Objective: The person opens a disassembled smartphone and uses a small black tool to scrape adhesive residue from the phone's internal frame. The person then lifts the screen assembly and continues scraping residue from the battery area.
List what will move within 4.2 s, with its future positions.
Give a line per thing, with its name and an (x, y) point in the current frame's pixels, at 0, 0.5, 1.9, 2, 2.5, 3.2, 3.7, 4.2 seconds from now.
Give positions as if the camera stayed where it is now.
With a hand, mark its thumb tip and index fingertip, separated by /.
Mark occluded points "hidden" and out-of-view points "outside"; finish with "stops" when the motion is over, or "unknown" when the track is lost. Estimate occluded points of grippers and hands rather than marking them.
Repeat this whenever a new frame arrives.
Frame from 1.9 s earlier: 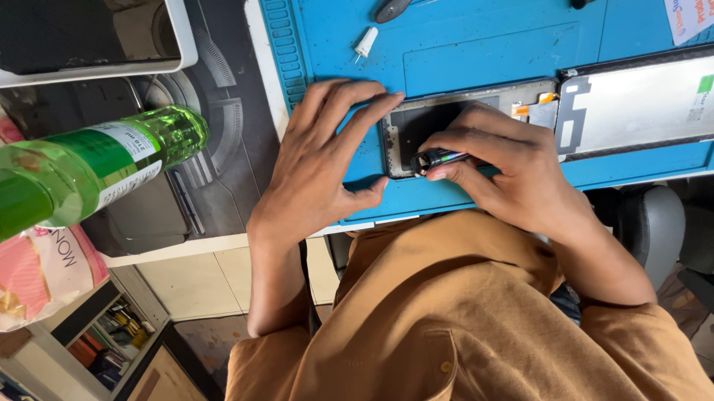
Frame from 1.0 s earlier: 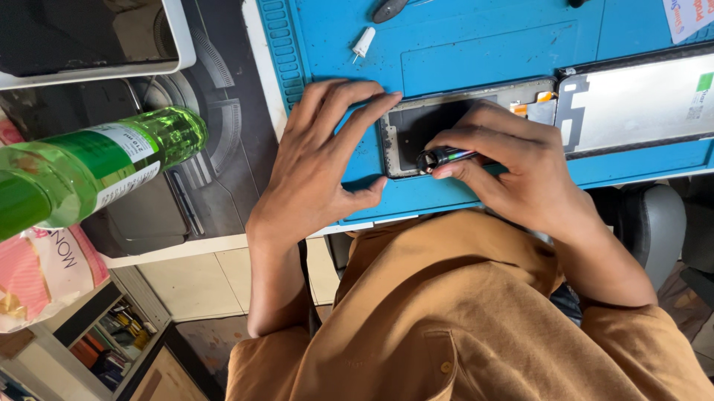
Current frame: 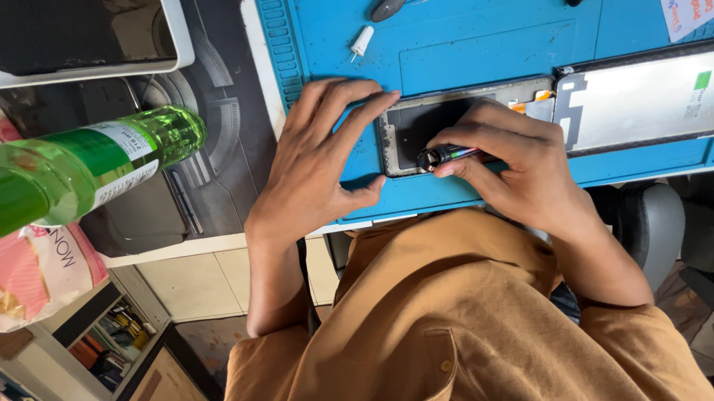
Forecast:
black glue tube: (446, 155) (449, 157) (456, 155) (452, 156) (453, 157) (465, 155) (463, 157) (468, 159)
right hand: (438, 164)/(438, 141) (440, 165)/(439, 145) (447, 168)/(449, 140) (441, 166)/(442, 142) (446, 167)/(446, 141) (453, 171)/(456, 141) (453, 169)/(457, 144) (458, 170)/(460, 144)

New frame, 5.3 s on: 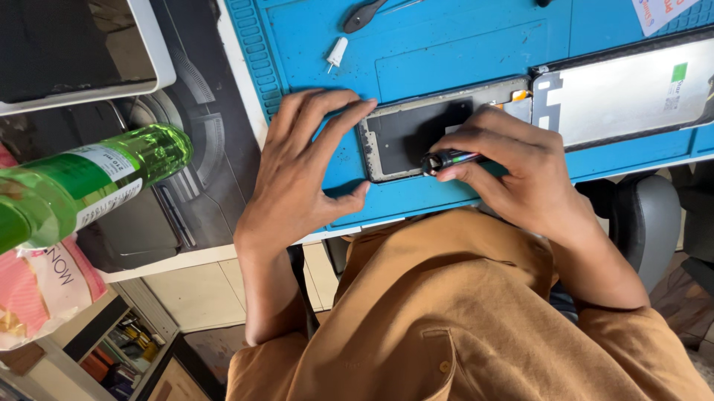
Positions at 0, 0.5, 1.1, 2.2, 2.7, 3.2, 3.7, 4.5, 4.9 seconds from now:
black glue tube: (450, 159) (471, 172) (455, 155) (455, 159) (466, 157) (471, 158) (464, 160) (468, 161) (480, 159)
right hand: (441, 170)/(440, 144) (453, 182)/(468, 142) (438, 161)/(455, 141) (440, 164)/(453, 144) (449, 161)/(465, 145) (453, 163)/(468, 144) (446, 165)/(460, 144) (451, 164)/(468, 145) (460, 161)/(477, 145)

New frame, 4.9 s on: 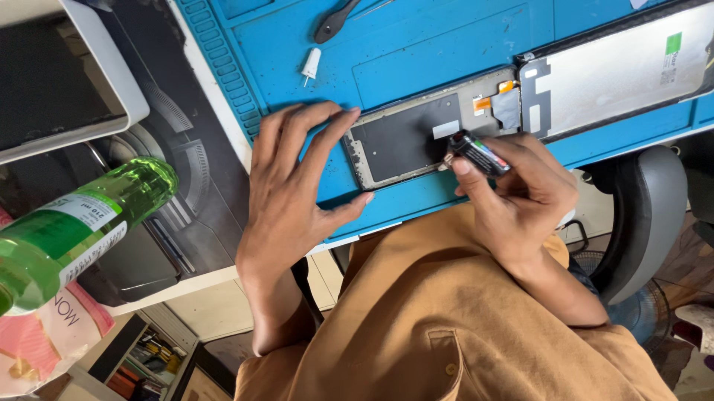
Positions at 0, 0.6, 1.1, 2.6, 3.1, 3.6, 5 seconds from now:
right hand: (456, 158)/(472, 139) (457, 161)/(473, 141) (668, 25)/(680, 16) (460, 157)/(477, 143) (460, 156)/(476, 143) (465, 156)/(481, 143) (469, 156)/(485, 145)

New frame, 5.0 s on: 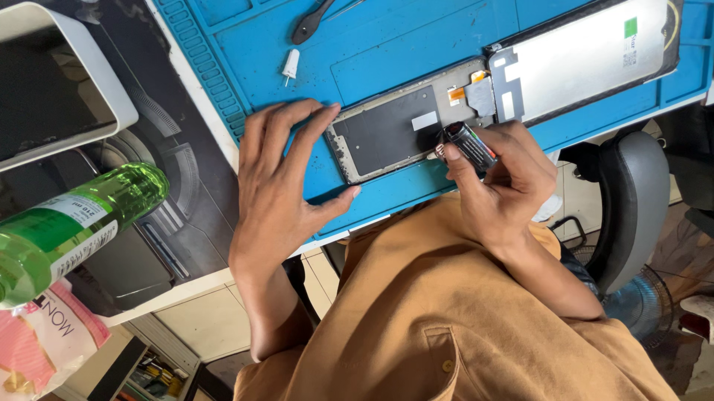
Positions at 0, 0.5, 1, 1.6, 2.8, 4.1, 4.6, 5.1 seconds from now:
black glue tube: (469, 147) (476, 144) (484, 142) (470, 150) (485, 139) hidden hidden hidden
right hand: (449, 147)/(463, 135) (454, 142)/(467, 131) (464, 138)/(476, 126) (451, 149)/(468, 134) (465, 137)/(478, 127) unknown

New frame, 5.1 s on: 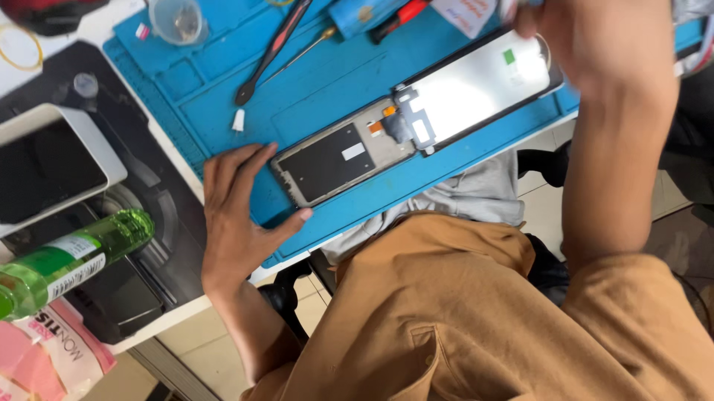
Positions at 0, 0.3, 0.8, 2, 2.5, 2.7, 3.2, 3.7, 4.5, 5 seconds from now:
black glue tube: hidden (426, 153) (415, 167) (416, 167) (416, 168) (419, 166) (425, 164) (424, 166) (430, 163) (419, 169)
right hand: (487, 27)/outside (419, 159)/(423, 137) (400, 163)/(413, 155) (397, 163)/(409, 155) (401, 165)/(414, 158) (402, 160)/(414, 152) (405, 159)/(417, 154) (407, 161)/(420, 156) (412, 157)/(424, 152) (404, 162)/(418, 156)

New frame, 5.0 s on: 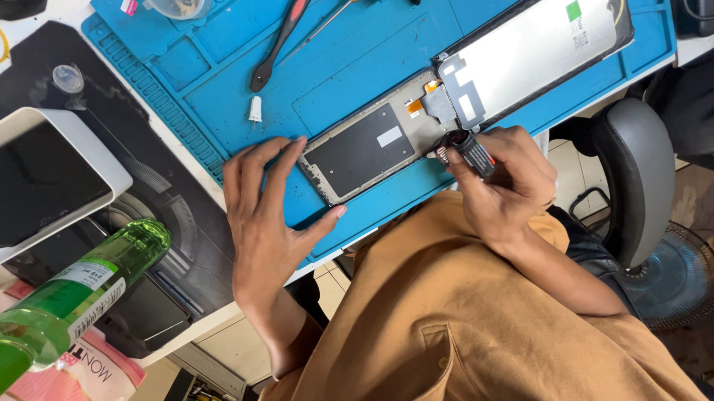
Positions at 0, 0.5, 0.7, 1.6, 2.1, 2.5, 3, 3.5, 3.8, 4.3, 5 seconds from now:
black glue tube: (471, 153) (484, 149) (501, 139) (494, 138) (501, 138) (506, 135) (515, 133) (511, 137) (513, 136) (566, 113) (313, 109)
left hand: (343, 208)/(302, 142) (342, 208)/(302, 141) (343, 207)/(301, 140) (344, 198)/(302, 136) (345, 201)/(301, 137) (343, 200)/(302, 137) (343, 201)/(302, 137) (344, 202)/(302, 137) (345, 203)/(303, 139) (343, 204)/(302, 137) (345, 211)/(252, 124)
right hand: (452, 146)/(470, 139) (464, 141)/(481, 135) (480, 136)/(496, 132) (475, 130)/(493, 127) (479, 129)/(497, 129) (485, 126)/(502, 127) (490, 126)/(508, 127) (492, 127)/(508, 131) (497, 126)/(512, 128) (556, 123)/(563, 100) (305, 135)/(289, 105)

